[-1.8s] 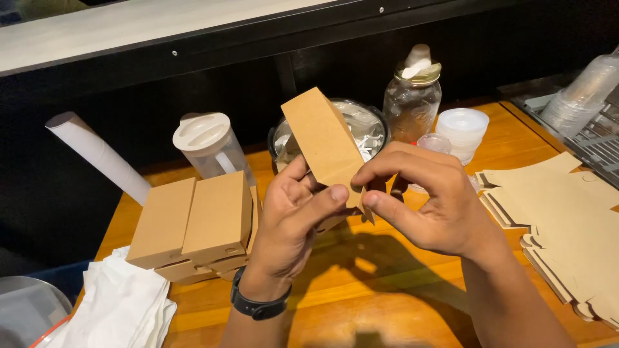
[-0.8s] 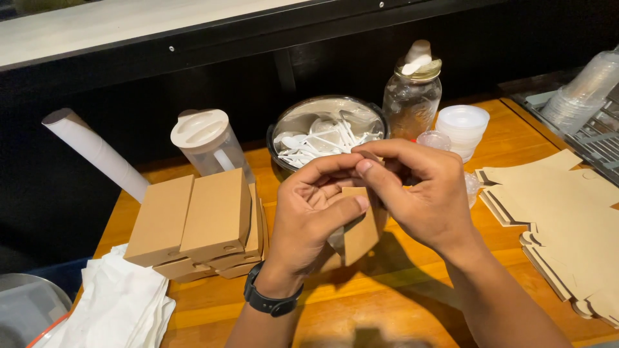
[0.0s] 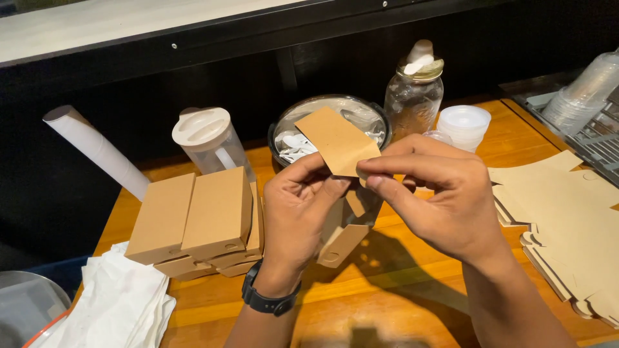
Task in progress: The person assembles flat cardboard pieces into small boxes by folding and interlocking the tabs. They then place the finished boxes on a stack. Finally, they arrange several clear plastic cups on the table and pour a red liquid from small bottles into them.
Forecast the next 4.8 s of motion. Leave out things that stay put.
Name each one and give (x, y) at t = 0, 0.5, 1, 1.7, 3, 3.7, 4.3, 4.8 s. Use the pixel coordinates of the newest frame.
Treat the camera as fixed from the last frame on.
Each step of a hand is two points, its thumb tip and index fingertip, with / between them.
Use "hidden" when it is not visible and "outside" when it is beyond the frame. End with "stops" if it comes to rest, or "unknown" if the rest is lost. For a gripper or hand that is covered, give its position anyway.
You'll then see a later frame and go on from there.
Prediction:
brown cardboard box: (343, 184) (356, 194) (354, 202) (354, 196) (336, 187) (332, 187) (335, 186) (354, 156)
left hand: (347, 178)/(344, 151) (354, 181)/(348, 159) (355, 181)/(345, 160) (351, 178)/(341, 159) (323, 163)/(322, 159) (322, 165)/(321, 162) (328, 168)/(329, 164) (411, 247)/(397, 221)
right hand: (370, 174)/(364, 168) (372, 159)/(385, 140) (374, 162)/(377, 157) (365, 169)/(389, 127) (365, 165)/(377, 178) (361, 174)/(370, 170) (359, 178)/(367, 182) (403, 148)/(402, 86)

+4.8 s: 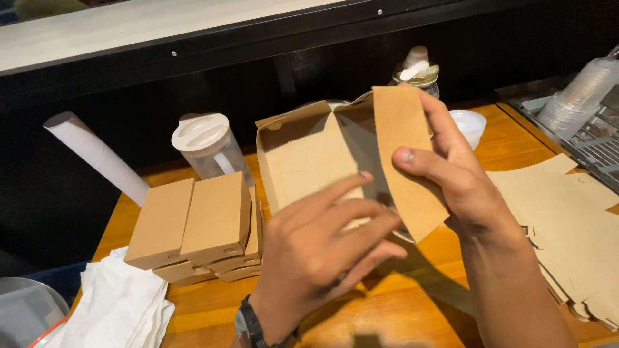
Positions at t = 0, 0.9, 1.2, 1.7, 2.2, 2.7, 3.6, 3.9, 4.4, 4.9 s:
brown cardboard box: (353, 159) (349, 157) (345, 158) (351, 156) (309, 198) (159, 199) (146, 207) stops
brown foldable cardboard box blank: (571, 229) (571, 229) (571, 229) (571, 229) (571, 229) (571, 229) (571, 229) outside hidden (403, 266)
left hand: (409, 249)/(396, 224) (310, 170)/(308, 129) (310, 174)/(315, 127) (339, 184)/(318, 125) (316, 256)/(285, 147) (182, 184)/(142, 183) (405, 282)/(392, 283) (406, 280)/(395, 284) (454, 270)/(448, 253) (361, 218)/(369, 171)
right hand: (401, 152)/(400, 91) (373, 161)/(404, 92) (369, 168)/(399, 98) (378, 168)/(391, 104) (390, 243)/(363, 132) (429, 303)/(418, 274) (535, 242)/(552, 240) (557, 237)/(557, 248) outside (405, 213)/(403, 184)

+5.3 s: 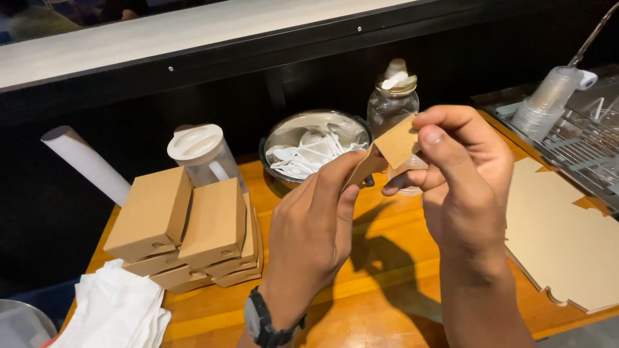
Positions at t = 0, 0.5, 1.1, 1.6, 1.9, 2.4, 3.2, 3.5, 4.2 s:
brown foldable cardboard box blank: (387, 155) (353, 188) (339, 189) (349, 179) (347, 184) (346, 180) (343, 181) (348, 183) (357, 177)
left hand: (350, 189)/(359, 156) (318, 164)/(324, 162) (316, 162)/(337, 154) (339, 170)/(344, 156) (337, 166)/(352, 170) (336, 168)/(344, 168) (339, 179)/(327, 165) (360, 199)/(309, 175) (355, 197)/(345, 145)
right hand: (430, 131)/(417, 122) (369, 155)/(389, 125) (353, 167)/(360, 124) (354, 159)/(372, 109) (354, 160)/(372, 108) (356, 162)/(366, 108) (348, 167)/(353, 115) (349, 171)/(357, 116) (357, 169)/(355, 131)

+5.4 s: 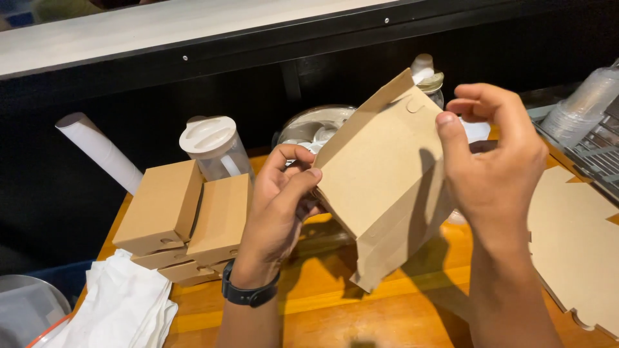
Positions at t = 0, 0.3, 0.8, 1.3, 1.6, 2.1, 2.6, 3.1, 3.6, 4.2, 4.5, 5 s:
brown foldable cardboard box blank: (387, 184) (394, 196) (380, 212) (348, 186) (346, 191) (347, 191) (349, 191) (352, 195) (349, 196) (346, 193) (343, 189) (340, 203)
left hand: (318, 171)/(311, 163) (314, 172)/(296, 156) (346, 179)/(355, 182) (344, 172)/(325, 163) (342, 178)/(338, 164) (360, 181)/(362, 190) (361, 181)/(360, 188) (361, 179)/(357, 186) (366, 181)/(363, 184) (359, 180)/(355, 177) (358, 179)/(359, 177) (339, 182)/(342, 179)
right hand: (449, 116)/(460, 92) (439, 121)/(439, 116) (384, 161)/(396, 130) (374, 188)/(377, 146) (372, 181)/(384, 153) (371, 173)/(390, 144) (370, 171)/(395, 138) (378, 165)/(406, 132) (372, 171)/(404, 133) (372, 176)/(394, 138) (369, 173)/(392, 142) (350, 209)/(376, 157)

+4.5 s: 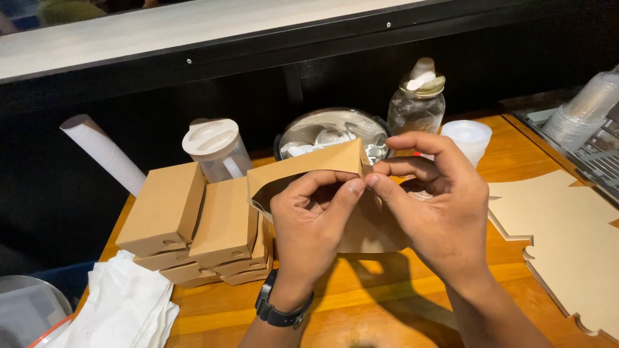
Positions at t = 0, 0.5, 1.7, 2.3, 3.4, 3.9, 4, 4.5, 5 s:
brown foldable cardboard box blank: (344, 191) (342, 205) (393, 187) (349, 185) (339, 181) (334, 178) (335, 177) (336, 177) (324, 178)
left hand: (360, 182)/(360, 179) (340, 185)/(343, 182) (368, 213)/(375, 194) (361, 189)/(355, 162) (360, 185)/(349, 163) (360, 182)/(355, 168) (357, 183)/(348, 171) (358, 181)/(344, 169) (336, 173)/(325, 153)
right hand: (370, 175)/(394, 146) (351, 211)/(377, 160) (404, 175)/(395, 174) (396, 173)/(380, 174) (377, 163)/(400, 153) (372, 176)/(392, 156) (372, 181)/(392, 156) (377, 170)/(410, 135) (378, 229)/(369, 223)

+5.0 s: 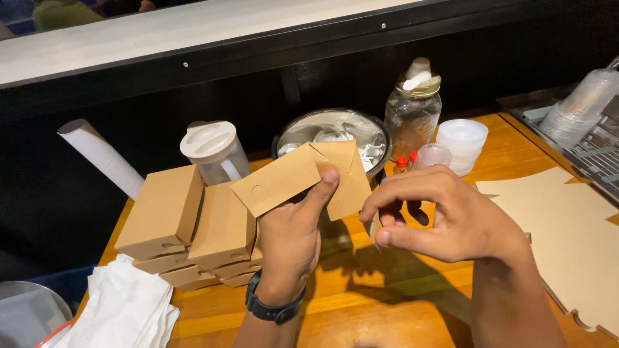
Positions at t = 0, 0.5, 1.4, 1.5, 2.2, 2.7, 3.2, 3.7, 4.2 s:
brown foldable cardboard box blank: (319, 179) (318, 179) (306, 179) (307, 179) (309, 180) (352, 194) (366, 158) (334, 167) (329, 160)
left hand: (331, 174)/(320, 154) (343, 175)/(338, 160) (332, 174)/(321, 150) (336, 176)/(325, 153) (339, 178)/(338, 175) (325, 172)/(337, 171) (420, 286)/(383, 225) (358, 194)/(352, 201) (353, 185)/(336, 159)
right hand: (373, 229)/(365, 223) (375, 172)/(387, 190) (370, 173)/(373, 179) (370, 175)/(374, 183) (367, 178)/(370, 190) (364, 254)/(355, 131) (434, 119)/(446, 95) (365, 214)/(352, 130) (401, 192)/(366, 174)

